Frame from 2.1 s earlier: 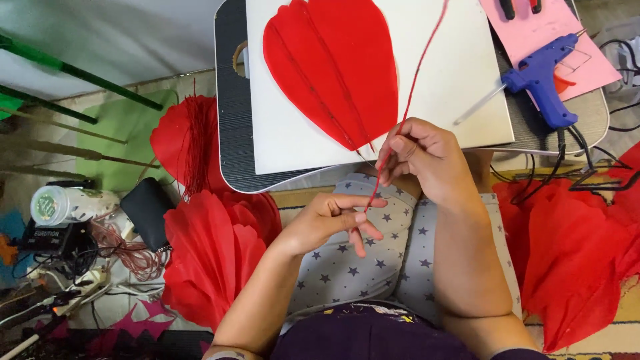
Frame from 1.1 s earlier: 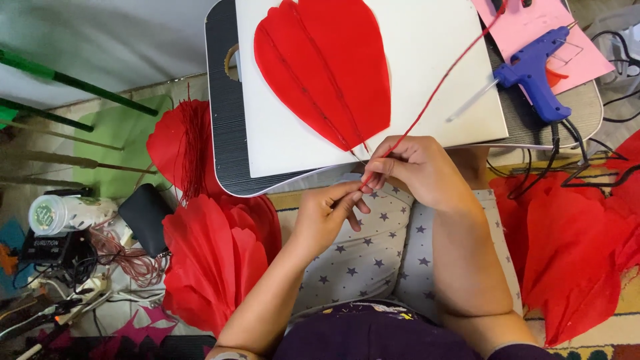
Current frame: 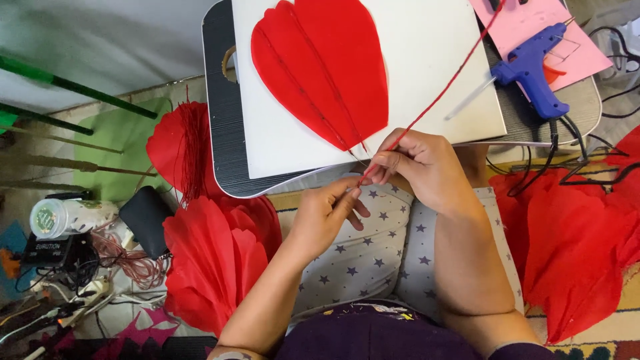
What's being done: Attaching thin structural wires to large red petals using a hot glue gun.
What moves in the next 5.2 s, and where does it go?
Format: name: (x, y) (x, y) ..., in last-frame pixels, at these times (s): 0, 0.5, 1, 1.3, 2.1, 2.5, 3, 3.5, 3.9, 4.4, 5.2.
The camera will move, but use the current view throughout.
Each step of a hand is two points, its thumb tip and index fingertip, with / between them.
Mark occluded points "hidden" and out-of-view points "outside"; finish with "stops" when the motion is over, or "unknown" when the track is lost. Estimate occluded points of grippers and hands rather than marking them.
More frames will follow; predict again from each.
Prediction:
thin red-wrapped wire: (449, 84) (452, 91) (441, 89) (441, 93) (453, 114) (454, 109) (447, 109) (433, 111) (459, 124) (445, 126) (434, 133)
left hand: (356, 191)/(369, 181) (355, 208)/(367, 197) (362, 200)/(383, 200) (371, 195)/(379, 182) (371, 206)/(380, 198) (370, 204)/(376, 192) (368, 192)/(372, 181) (369, 187)/(379, 192) (368, 187)/(376, 185) (378, 193)/(385, 175) (380, 197)/(394, 182)
right hand: (377, 154)/(377, 166) (385, 152)/(383, 160) (379, 169)/(378, 176) (381, 166)/(377, 166) (386, 178)/(383, 181) (384, 179)/(382, 181) (383, 170)/(380, 173) (376, 185)/(377, 174) (371, 182)/(378, 171) (386, 159)/(387, 166) (394, 165)/(393, 169)

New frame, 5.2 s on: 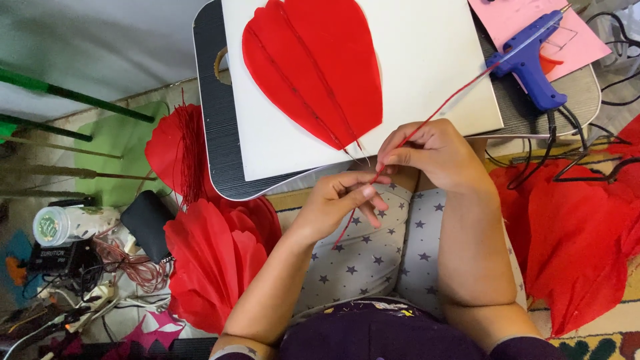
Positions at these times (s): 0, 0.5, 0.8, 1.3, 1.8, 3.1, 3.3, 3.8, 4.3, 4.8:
thin red-wrapped wire: (422, 124) (399, 126) (401, 132) (399, 135) (391, 139) (383, 164) (372, 166) (374, 174) (358, 172) (368, 182)
left hand: (371, 190)/(385, 175) (364, 186)/(371, 171) (371, 193)/(386, 182) (371, 182)/(384, 180) (364, 178)/(376, 168) (366, 181)/(378, 180) (366, 178)/(373, 169) (370, 185)/(378, 175) (357, 177)/(363, 167) (366, 187)/(380, 183)
right hand: (383, 158)/(383, 162) (384, 148)/(377, 149) (390, 144)/(386, 153) (386, 154)/(383, 160) (372, 163)/(374, 157) (387, 156)/(386, 161) (386, 151)/(381, 153) (377, 160)/(377, 158) (377, 147)/(375, 148) (377, 154)/(381, 161)

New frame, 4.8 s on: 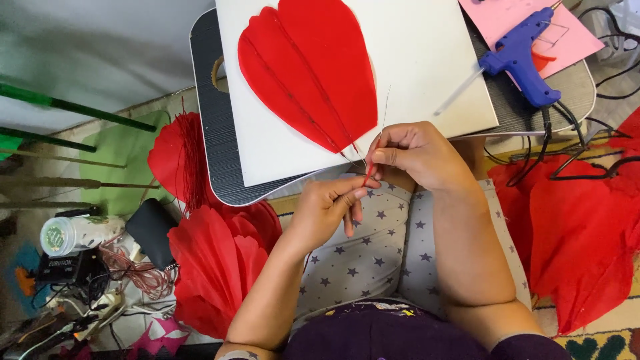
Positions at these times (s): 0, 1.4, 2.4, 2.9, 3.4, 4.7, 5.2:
thin red-wrapped wire: (363, 185) (358, 178) (368, 181) (346, 193) (324, 157) (311, 149) (320, 149)
left hand: (361, 190)/(374, 185) (355, 170)/(365, 187) (368, 184)/(374, 179) (341, 165)/(355, 162) (286, 134)/(292, 126) (301, 125)/(296, 110) (316, 139)/(315, 133)
right hand: (370, 156)/(375, 163) (381, 156)/(377, 158) (388, 142)/(383, 149) (388, 126)/(373, 119) (336, 156)/(320, 166) (326, 173)/(314, 182) (331, 166)/(318, 178)

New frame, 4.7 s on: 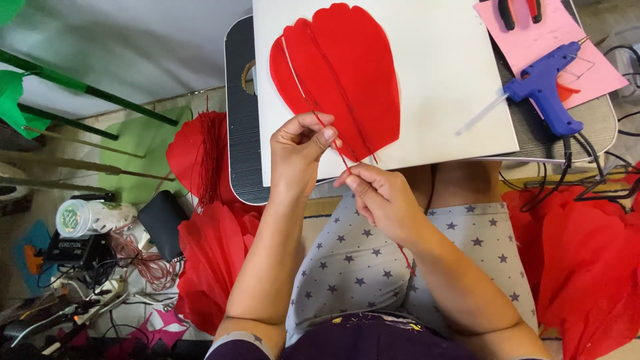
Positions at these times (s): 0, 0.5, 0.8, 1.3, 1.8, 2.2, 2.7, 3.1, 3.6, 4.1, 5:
thin red-wrapped wire: (340, 154) (349, 155) (329, 142) (347, 130) (316, 100) (327, 104) (295, 67) (287, 55) (394, 153) (395, 143) (404, 177)
left hand: (332, 130)/(328, 115) (345, 145)/(344, 139) (319, 124)/(318, 119) (360, 145)/(353, 141) (328, 114)/(328, 107) (345, 128)/(342, 131) (337, 120)/(341, 116) (324, 111)/(329, 105) (403, 208)/(396, 194) (397, 205)/(391, 188) (391, 219)/(393, 209)
right hand: (353, 179)/(340, 187) (359, 172)/(344, 183) (369, 168)/(346, 175) (362, 165)/(351, 177) (349, 170)/(337, 177) (355, 166)/(341, 177) (356, 165)/(341, 175) (355, 182)/(343, 188) (396, 139)/(393, 143) (395, 146)/(391, 159) (410, 155)/(415, 146)

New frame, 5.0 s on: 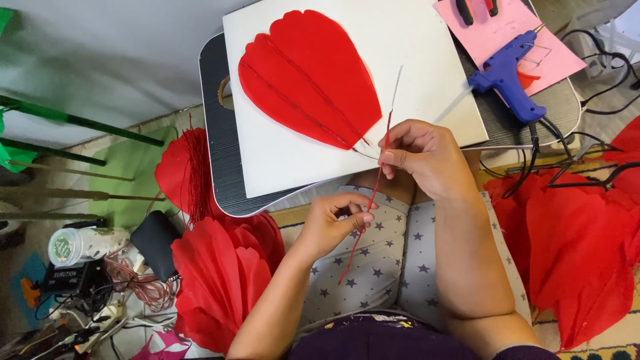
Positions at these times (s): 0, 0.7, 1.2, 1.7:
thin red-wrapped wire: (379, 175) (378, 184) (371, 188) (378, 190)
left hand: (372, 217)/(373, 207) (369, 223)/(369, 212) (346, 233)/(350, 223) (345, 238)/(347, 227)
right hand: (383, 154)/(386, 145) (396, 136)/(392, 135) (399, 159)/(399, 155) (402, 158)/(405, 162)

